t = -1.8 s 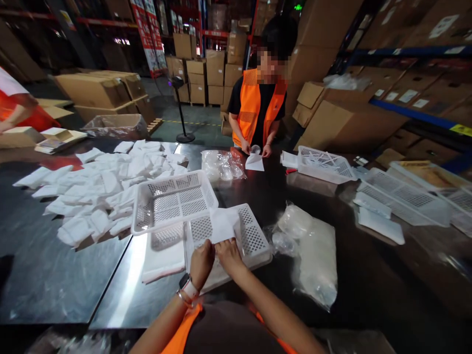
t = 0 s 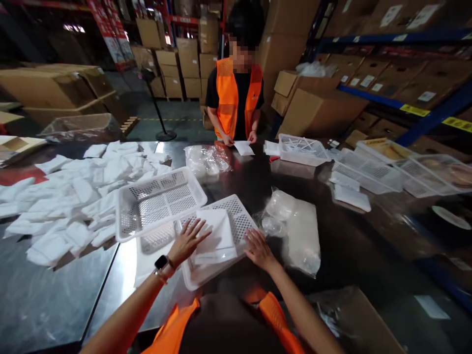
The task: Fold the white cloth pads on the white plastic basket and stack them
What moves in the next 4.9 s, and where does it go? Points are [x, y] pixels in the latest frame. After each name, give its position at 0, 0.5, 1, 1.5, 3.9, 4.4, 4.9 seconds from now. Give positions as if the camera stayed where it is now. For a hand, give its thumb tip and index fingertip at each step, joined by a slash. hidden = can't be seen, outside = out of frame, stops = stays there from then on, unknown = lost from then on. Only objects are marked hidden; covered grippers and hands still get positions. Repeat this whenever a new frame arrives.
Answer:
white cloth pouch: [215, 235] [213, 226] [216, 227] [215, 221] [212, 227] hidden hidden
left hand: [196, 239]/[209, 232] [193, 229]/[205, 224] [202, 242]/[208, 242] [199, 224]/[202, 234] [207, 227]/[206, 221] [148, 232]/[149, 228] [152, 245]/[156, 244]
right hand: [250, 251]/[244, 239] [224, 219]/[221, 220] [233, 234]/[223, 237] [232, 219]/[231, 230] [215, 204]/[207, 213] [245, 223]/[241, 222] [275, 234]/[274, 231]

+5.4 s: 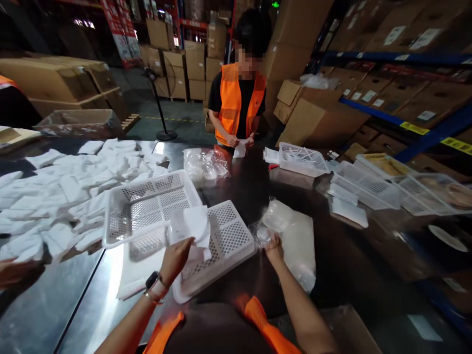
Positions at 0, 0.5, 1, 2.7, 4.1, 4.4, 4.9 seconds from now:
white cloth pouch: [193, 231] [198, 240] [210, 244] [209, 244] [215, 252] [214, 253] [214, 247]
translucent round pad: [265, 237] [272, 254] [221, 277] hidden hidden hidden hidden
left hand: [185, 245]/[192, 239] [183, 252]/[194, 248] [195, 255]/[208, 246] [198, 262]/[195, 256] [196, 273]/[197, 275] [187, 271]/[195, 262] [192, 257]/[205, 249]
right hand: [264, 241]/[266, 234] [273, 247]/[271, 247] [225, 267]/[222, 263] [203, 241]/[200, 242] unknown

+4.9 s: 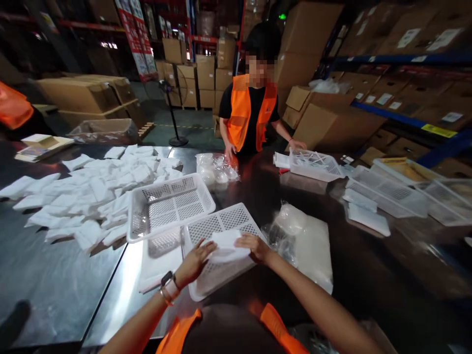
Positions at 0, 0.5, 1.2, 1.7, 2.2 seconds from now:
white cloth pouch: [229, 246] [220, 234] [218, 236] [218, 237] [219, 240]
left hand: [208, 255]/[220, 248] [212, 248]/[216, 248] [207, 250]/[212, 254] [200, 239]/[203, 247] [202, 240]/[204, 247]
right hand: [238, 248]/[234, 251] [233, 242]/[228, 242] [235, 234]/[232, 240] [232, 229]/[230, 231] [232, 230]/[229, 227]

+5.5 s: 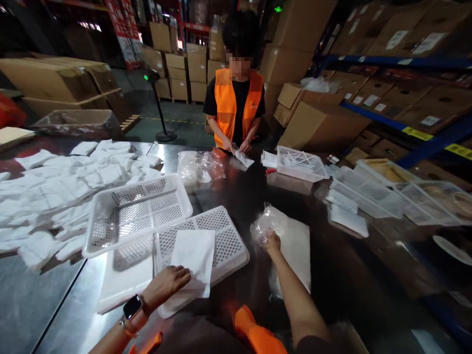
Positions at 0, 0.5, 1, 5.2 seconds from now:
white cloth pouch: [192, 262] [199, 259] [192, 259] [193, 249]
left hand: [184, 279]/[185, 283] [194, 270]/[199, 267] [175, 277]/[197, 263] [172, 270]/[174, 265]

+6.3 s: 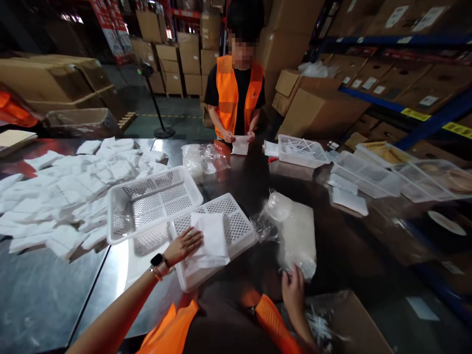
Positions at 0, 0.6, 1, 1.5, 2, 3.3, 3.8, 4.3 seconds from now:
white cloth pouch: [209, 240] [213, 234] [212, 246] [211, 254] [209, 239] [210, 236] [213, 244] hidden
white perforated plastic basket: [213, 240] [212, 240] [212, 248] [211, 253] stops
left hand: [195, 247]/[205, 244] [199, 249]/[210, 241] [199, 263]/[210, 257] [200, 271]/[214, 263] [193, 261]/[200, 256] [202, 245]/[209, 231] [208, 246]/[215, 243] unknown
right hand: [267, 260]/[267, 252] [232, 236]/[219, 236] [239, 250]/[221, 246] [230, 264]/[215, 262] [229, 250]/[225, 252] [213, 242]/[205, 231] [226, 232]/[213, 230] [283, 243]/[289, 236]

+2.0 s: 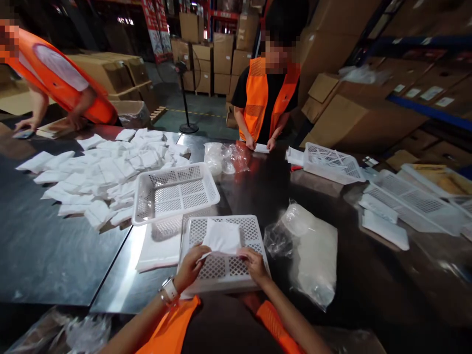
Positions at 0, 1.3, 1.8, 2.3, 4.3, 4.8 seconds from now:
left hand: [205, 257]/[211, 253] [213, 243]/[222, 230] [221, 245]/[227, 244] unknown
right hand: [241, 254]/[235, 255] [224, 242]/[218, 229] [239, 236]/[226, 230] [299, 260]/[307, 253] [283, 276]/[275, 266] unknown

